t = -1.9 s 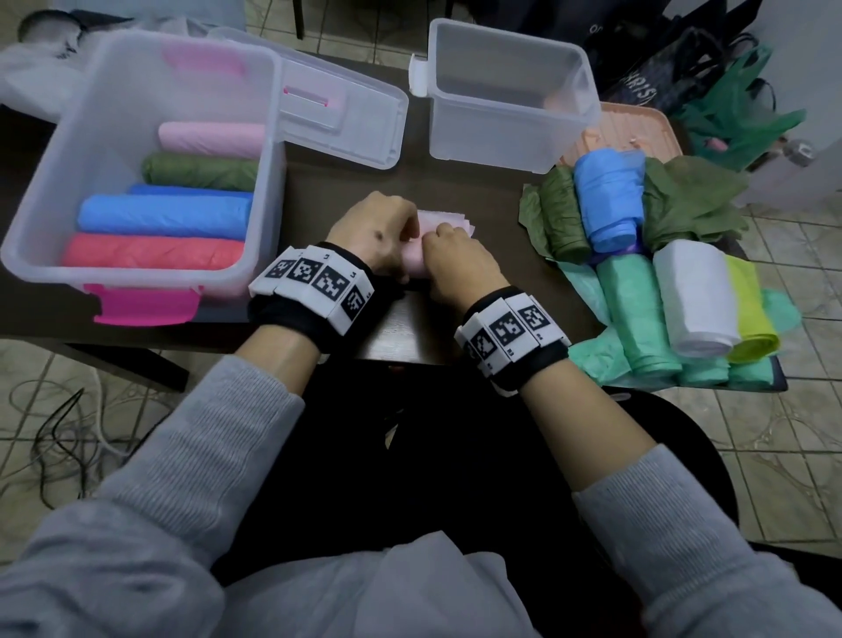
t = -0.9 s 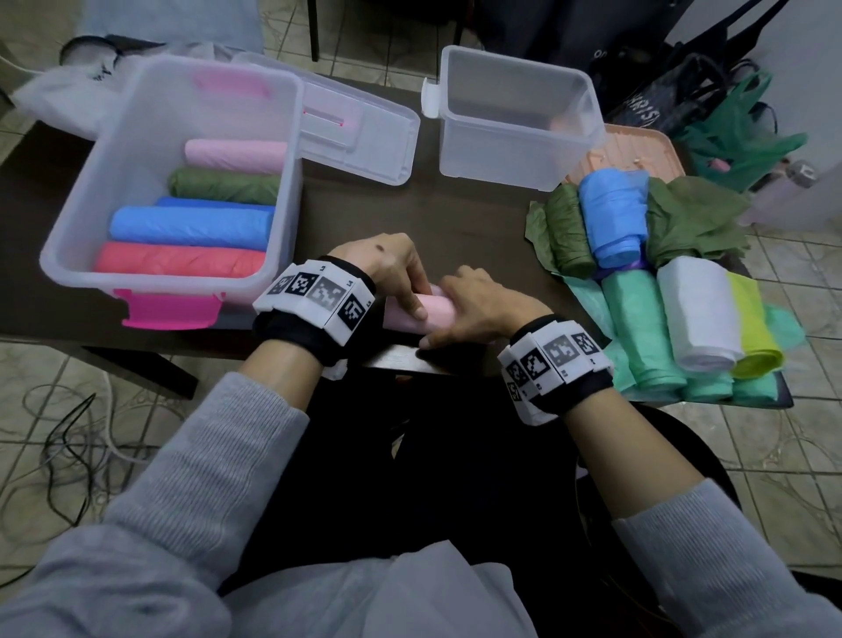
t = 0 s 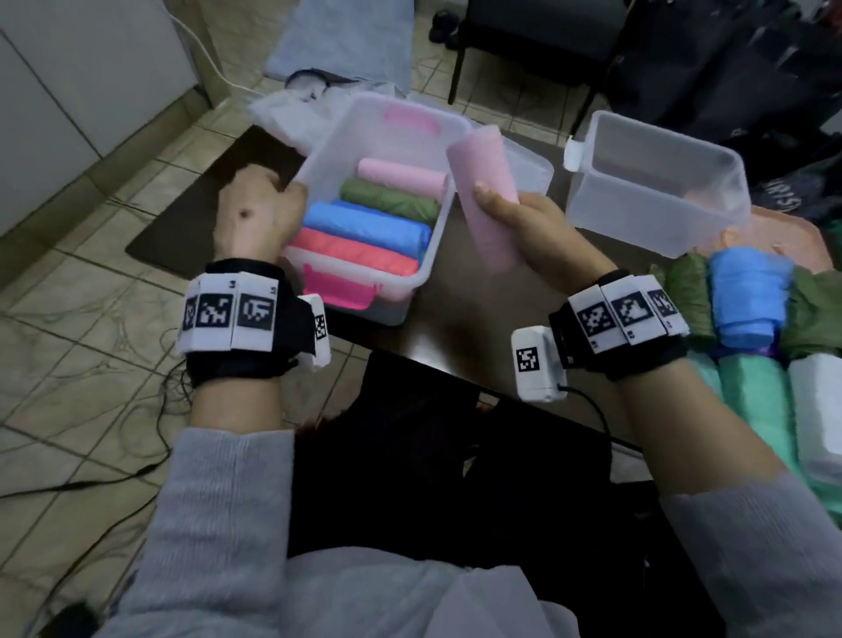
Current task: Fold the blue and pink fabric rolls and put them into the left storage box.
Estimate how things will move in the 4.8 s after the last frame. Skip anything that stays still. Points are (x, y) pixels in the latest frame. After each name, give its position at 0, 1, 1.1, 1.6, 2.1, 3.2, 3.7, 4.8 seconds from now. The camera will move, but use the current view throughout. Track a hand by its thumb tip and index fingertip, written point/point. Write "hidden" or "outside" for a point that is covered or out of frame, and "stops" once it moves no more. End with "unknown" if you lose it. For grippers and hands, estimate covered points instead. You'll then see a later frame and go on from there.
pink fabric roll: (485, 197) (369, 177) (366, 179) (358, 198) (372, 207) stops
clear storage box with pink latches: (378, 208) (386, 180) (386, 180) (383, 181) (379, 181) (380, 204) (377, 208) (362, 206)
left hand: (297, 181)/(293, 192) (273, 208)/(284, 212) (274, 208)/(285, 212) (276, 208)/(288, 211) (281, 196)/(294, 203) (291, 178)/(297, 193) (298, 184)/(296, 197) (584, 314)/(551, 264)
right hand: (473, 186)/(470, 214) (346, 201)/(379, 156) (345, 199)/(373, 158) (339, 182)/(347, 172) (438, 124)/(465, 72) (444, 181)/(437, 191) (446, 179)/(440, 190) (726, 294)/(786, 284)

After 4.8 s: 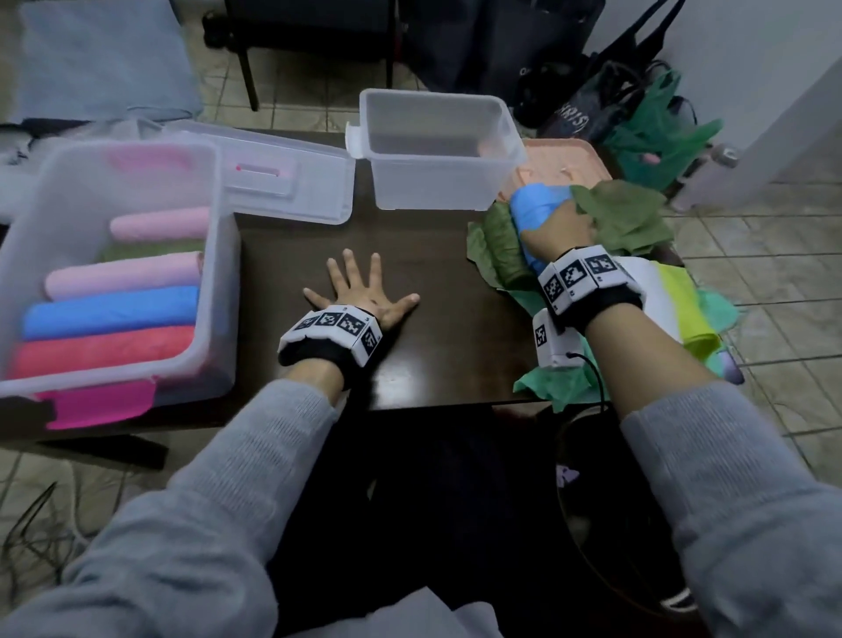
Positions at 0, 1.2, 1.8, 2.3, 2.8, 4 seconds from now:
blue fabric roll: (539, 216) (439, 274) (416, 274) (397, 273) (403, 280) (398, 247)
left hand: (418, 296)/(374, 257) (406, 327)/(373, 259) (393, 286)/(413, 248) (378, 236)/(374, 233) (382, 268)/(392, 262) (392, 251)/(409, 249)
right hand: (528, 232)/(570, 206) (409, 252)/(457, 271) (459, 271)/(461, 276) (427, 263)/(445, 228) (465, 260)/(455, 270) (473, 281)/(445, 257)

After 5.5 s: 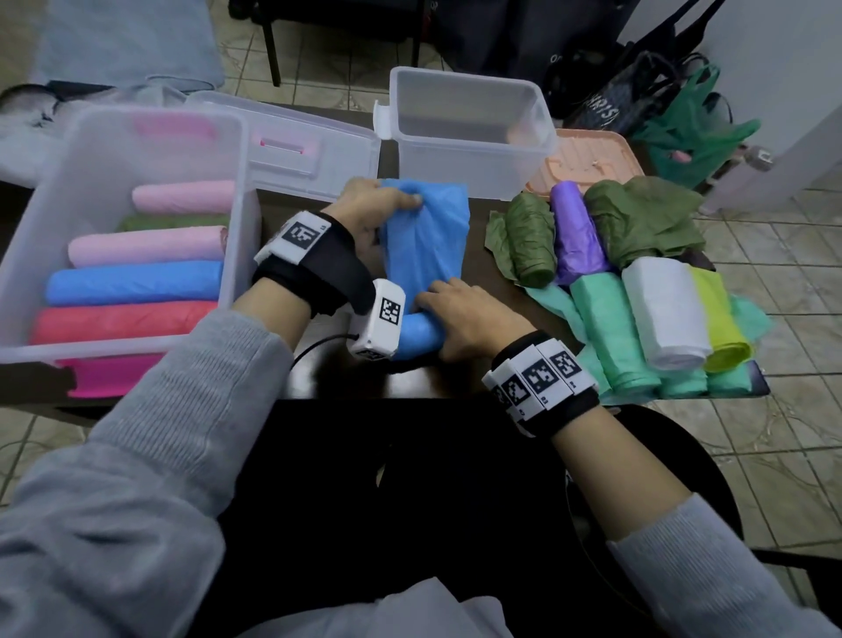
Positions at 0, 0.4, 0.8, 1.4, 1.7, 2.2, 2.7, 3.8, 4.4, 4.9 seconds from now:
blue fabric roll: (424, 283) (416, 301) (413, 299) (412, 299) (415, 296) (416, 281) (413, 274) (423, 308) (421, 300) (410, 300)
left hand: (420, 202)/(420, 195) (439, 243)/(439, 225) (422, 295)/(432, 256) (424, 298)/(431, 258) (412, 262)/(407, 255) (403, 287)/(410, 281) (403, 265)/(405, 258) (416, 328)/(417, 311) (407, 296)/(418, 272) (407, 296)/(417, 272)
right hand: (438, 339)/(409, 307) (434, 350)/(412, 319) (428, 356)/(411, 326) (415, 363)/(413, 322) (415, 343)/(418, 297) (413, 291)/(424, 278) (440, 304)/(425, 272) (440, 327)/(434, 322) (411, 314)/(426, 282) (395, 332)/(424, 286)

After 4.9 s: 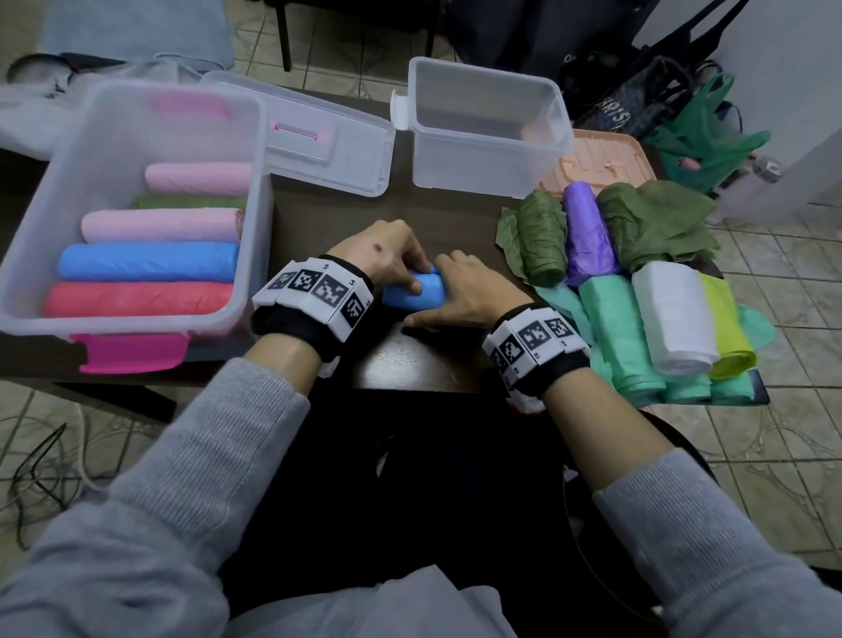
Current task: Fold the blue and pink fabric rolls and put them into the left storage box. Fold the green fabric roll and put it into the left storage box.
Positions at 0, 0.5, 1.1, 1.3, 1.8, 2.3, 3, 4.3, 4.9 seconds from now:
blue fabric roll: (421, 292) (421, 288) (251, 100) (187, 66) (166, 143) (185, 185) (177, 190) stops
olive green fabric roll: (539, 237) (539, 237) (539, 237) (539, 237) (539, 237) (539, 237) (539, 237) (549, 222) (480, 256)
clear storage box with pink latches: (149, 222) (149, 222) (170, 226) (177, 222) (182, 218) (180, 207) (177, 209) (156, 218) (156, 218)
left hand: (418, 288)/(428, 265) (439, 226)/(436, 209) outside/(26, 247) (14, 220)/(70, 279) outside/(46, 285) outside/(29, 253) outside/(44, 258) (412, 216)/(399, 185) (431, 315)/(415, 273)
right hand: (404, 324)/(435, 279) (403, 310)/(438, 285) (190, 87)/(220, 108) (114, 73)/(177, 53) (138, 187)/(172, 127) (124, 190)/(160, 166) (79, 120)/(91, 77) (506, 202)/(507, 188) (470, 259)/(481, 251)

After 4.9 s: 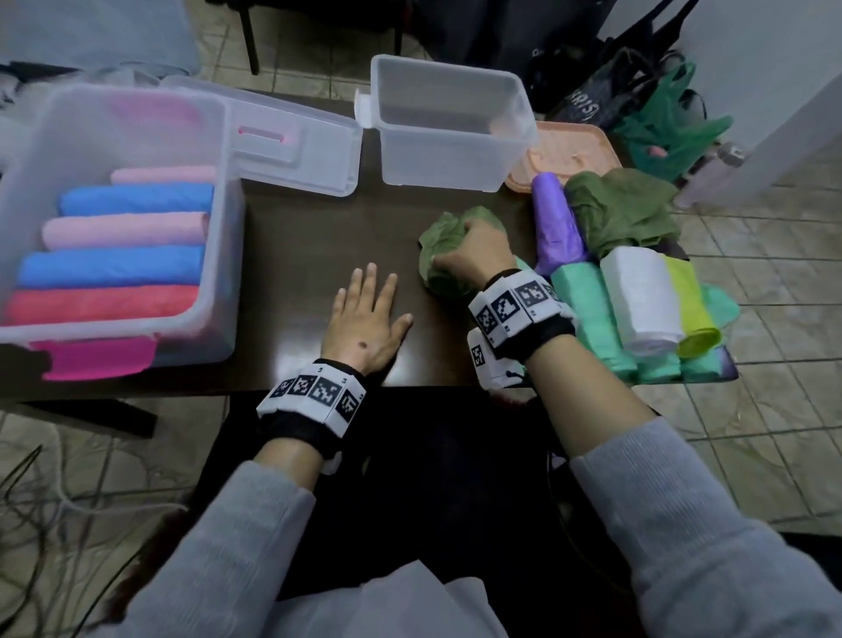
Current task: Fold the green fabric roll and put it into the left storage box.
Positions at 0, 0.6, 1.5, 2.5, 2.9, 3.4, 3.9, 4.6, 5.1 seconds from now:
olive green fabric roll: (454, 250) (427, 280) (394, 255) (389, 283) (393, 285) (394, 280) (398, 272) (394, 282) (402, 277)
left hand: (408, 311)/(390, 270) (398, 310)/(389, 273) (386, 270)/(387, 255) (411, 280)/(416, 247) (362, 220)/(359, 215) (357, 234)/(357, 235) (370, 160)/(367, 153) (377, 219)/(343, 231) (398, 198)/(383, 208)
right hand: (443, 254)/(454, 245) (463, 271)/(451, 245) (426, 302)/(403, 268) (403, 352)/(397, 318) (388, 359)/(390, 321) stops

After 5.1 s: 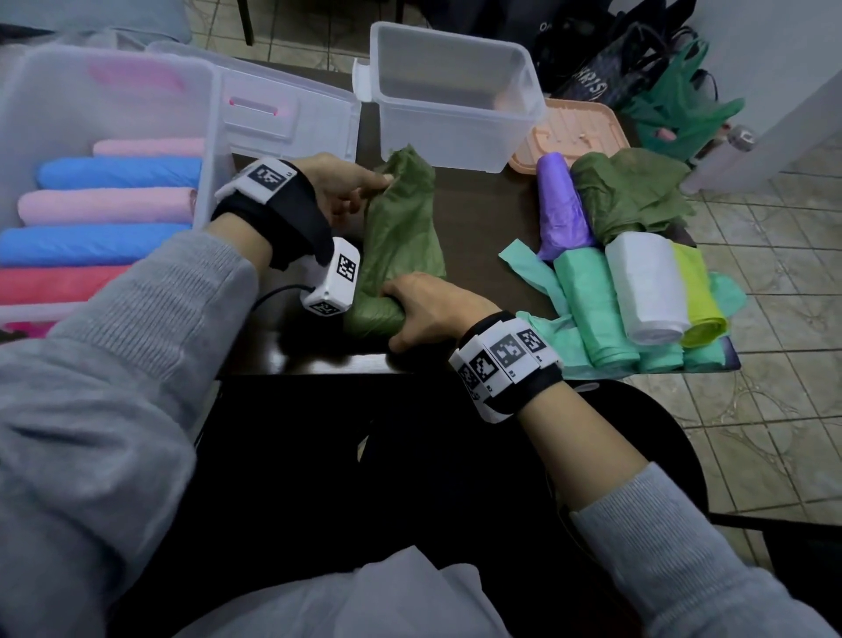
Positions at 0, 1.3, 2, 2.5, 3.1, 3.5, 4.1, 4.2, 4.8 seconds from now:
olive green fabric roll: (397, 259) (399, 269) (408, 262) (406, 248) (402, 239) (398, 241) (393, 246) (394, 244) (394, 236)
left hand: (396, 176)/(379, 186) (380, 232)/(380, 197) (391, 306)/(408, 289) (391, 298)/(394, 281) (395, 268)/(395, 242) (381, 294)/(390, 253) (373, 286)/(381, 247) (368, 274)/(384, 243) (375, 281)/(379, 245)
right hand: (385, 345)/(382, 310) (397, 358)/(400, 310) (390, 317)/(403, 291) (400, 296)/(415, 267) (416, 305)/(409, 257) (397, 296)/(405, 252) (394, 292)/(394, 260) (395, 286)/(394, 261) (405, 257)/(406, 231)

